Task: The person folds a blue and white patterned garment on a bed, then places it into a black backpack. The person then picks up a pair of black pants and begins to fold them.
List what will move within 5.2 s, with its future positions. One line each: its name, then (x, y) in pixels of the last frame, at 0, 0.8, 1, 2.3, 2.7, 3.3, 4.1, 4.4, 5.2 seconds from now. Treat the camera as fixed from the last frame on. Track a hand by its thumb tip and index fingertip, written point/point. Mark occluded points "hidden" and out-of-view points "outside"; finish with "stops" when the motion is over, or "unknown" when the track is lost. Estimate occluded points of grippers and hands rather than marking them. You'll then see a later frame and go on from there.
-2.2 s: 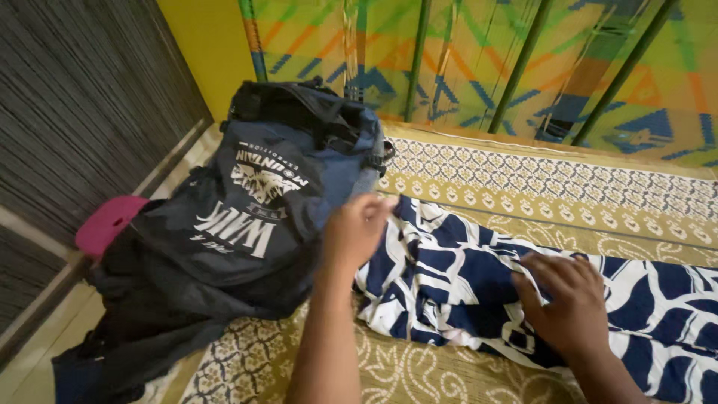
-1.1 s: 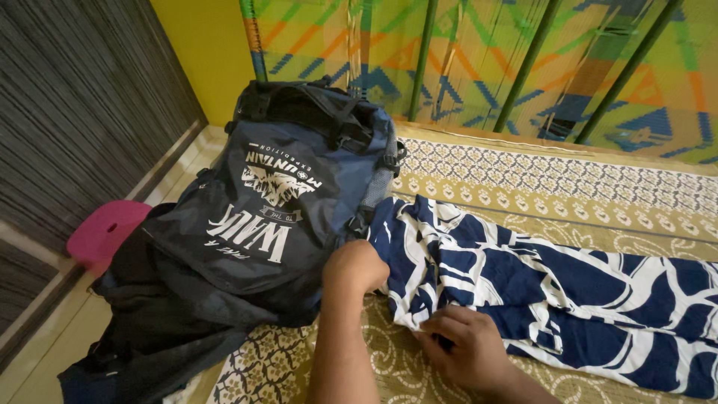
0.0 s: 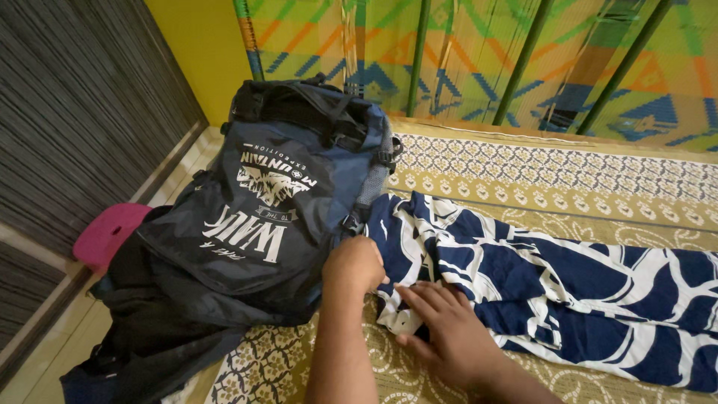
blue and white patterned shirt: (538, 287) (546, 297) (547, 298) (549, 300) (545, 301) stops
left hand: (386, 281)/(375, 272) (404, 316)/(414, 302) (408, 322)/(417, 309) (414, 307)/(404, 291) (398, 324)/(400, 306) (392, 306)/(391, 304) (408, 292)/(403, 272) (400, 255)/(387, 249) (401, 283)/(366, 270)
right hand: (404, 339)/(400, 286) (441, 313)/(429, 287) (436, 312)/(430, 293) (446, 308)/(444, 281) (440, 300)/(430, 274) (445, 288)/(442, 266) (420, 320)/(417, 309) (412, 327)/(413, 309) (416, 324)/(416, 312)

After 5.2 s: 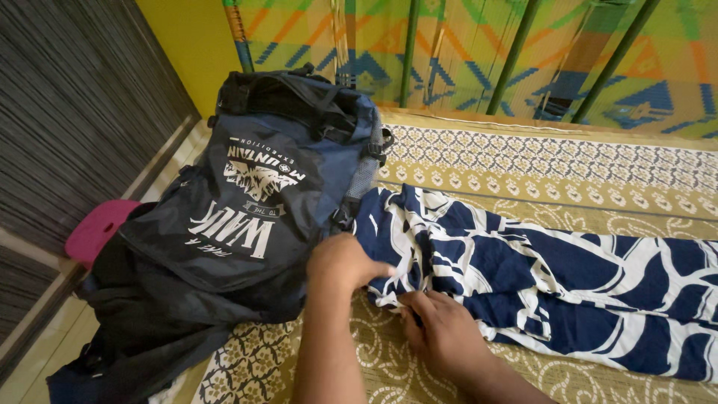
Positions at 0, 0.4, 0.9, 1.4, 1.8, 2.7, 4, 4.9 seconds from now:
blue and white patterned shirt: (532, 286) (532, 283) (532, 283) (556, 284) (562, 291) (570, 289) (550, 287) (570, 292)
left hand: (391, 274)/(356, 262) (371, 276)/(360, 267) (374, 278)/(359, 268) (458, 237)/(445, 215) (499, 271)/(478, 239) (414, 232)/(401, 220) (382, 238)/(374, 235) (459, 224)/(443, 219)
right hand: (406, 315)/(405, 303) (397, 343)/(391, 327) (403, 311)/(405, 295) (481, 251)/(494, 225) (463, 281)/(470, 241) (452, 273)/(470, 234) (417, 270)/(424, 234) (559, 245)/(570, 223)

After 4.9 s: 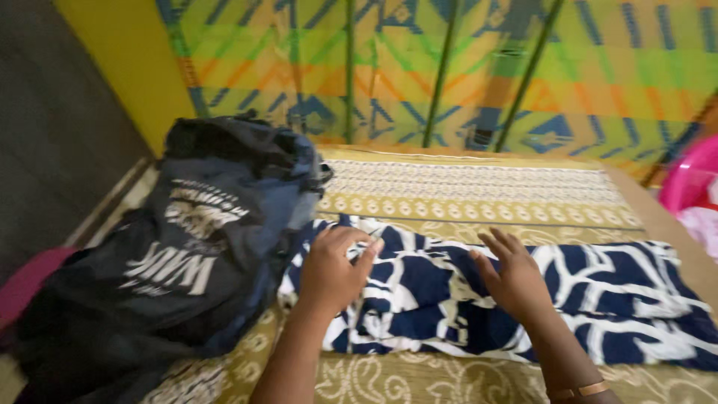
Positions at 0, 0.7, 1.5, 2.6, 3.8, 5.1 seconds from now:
blue and white patterned shirt: (482, 296) (469, 298) (468, 294) (460, 291) (464, 297) (457, 296)
left hand: (380, 246)/(368, 242) (447, 288)/(429, 249) (444, 286)/(429, 251) (443, 284)/(425, 254) stops
right hand: (475, 256)/(483, 235) (533, 276)/(556, 251) (658, 289)/(712, 286) (635, 310)/outside (654, 315)/(679, 307) (641, 306)/(674, 330)

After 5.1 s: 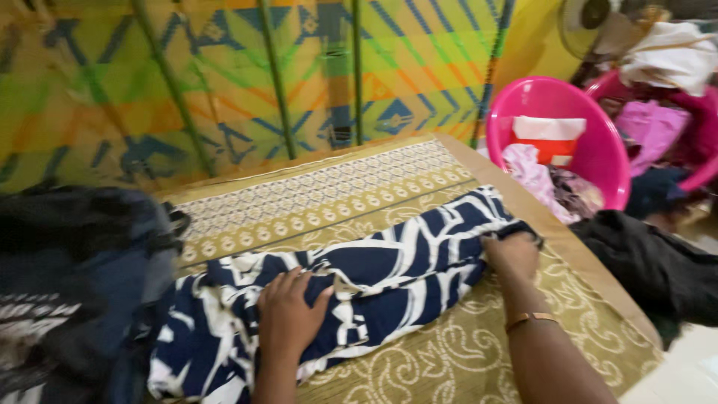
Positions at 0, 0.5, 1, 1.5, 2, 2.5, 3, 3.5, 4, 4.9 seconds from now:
blue and white patterned shirt: (353, 294) (332, 302) (325, 307) (328, 309) (330, 308) (333, 300) (333, 304) (338, 302) (339, 295) (420, 255)
left hand: (329, 292)/(307, 275) (330, 289)/(303, 271) (327, 291)/(303, 274) (327, 291)/(303, 275) (328, 291)/(307, 275) (321, 280)/(305, 269) (222, 386)/outside (267, 338)/(217, 367) (258, 296)/(213, 332) (473, 285)/(440, 228)
right hand: (488, 238)/(513, 246) (420, 259)/(414, 244) (406, 292)/(387, 265) (407, 327)/(393, 287) (350, 283)/(351, 243) (347, 287)/(350, 252) (347, 289)/(350, 254) (347, 288)/(351, 255) (348, 290)/(352, 258) (459, 225)/(411, 219)

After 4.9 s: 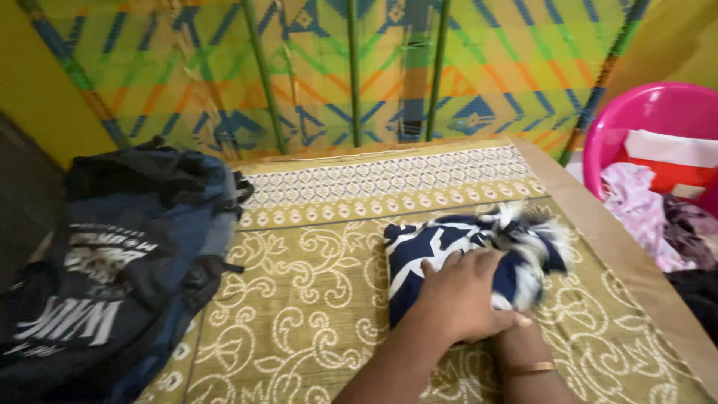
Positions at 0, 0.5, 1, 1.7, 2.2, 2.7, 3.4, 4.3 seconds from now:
blue and white patterned shirt: (466, 265) (454, 278) (464, 279) (462, 274) (463, 271) (465, 278) (458, 277) (398, 271)
left hand: (518, 312)/(495, 241) (441, 323)/(422, 271) (447, 338)/(432, 279) (444, 357)/(445, 299) (422, 342)/(447, 298) (416, 263)/(394, 250) (404, 242)/(418, 244) (356, 312)/(341, 301)
right hand: (519, 244)/(466, 225) (472, 253)/(455, 242) (606, 260)/(587, 247) (521, 309)/(521, 302) (542, 347)/(531, 339) (482, 327)/(506, 309) (485, 302)/(459, 312) (444, 274)/(443, 261)

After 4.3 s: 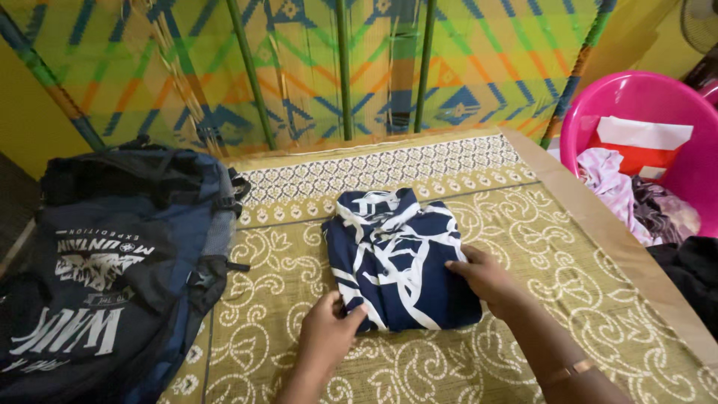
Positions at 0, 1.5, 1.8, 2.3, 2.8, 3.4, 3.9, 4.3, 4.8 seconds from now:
left hand: (366, 307)/(348, 298) (348, 351)/(337, 299) (326, 341)/(330, 312) (372, 327)/(361, 290) (328, 319)/(310, 337) (316, 218)/(315, 224) (348, 265)/(324, 271) (331, 293)/(322, 294) (361, 299)/(330, 304)
right hand: (446, 263)/(443, 250) (442, 320)/(432, 305) (443, 319)/(433, 305) (392, 303)/(395, 264) (390, 300)/(399, 254) (392, 305)/(398, 256) (391, 303)/(396, 255) (389, 305)/(397, 255) (427, 256)/(467, 238)

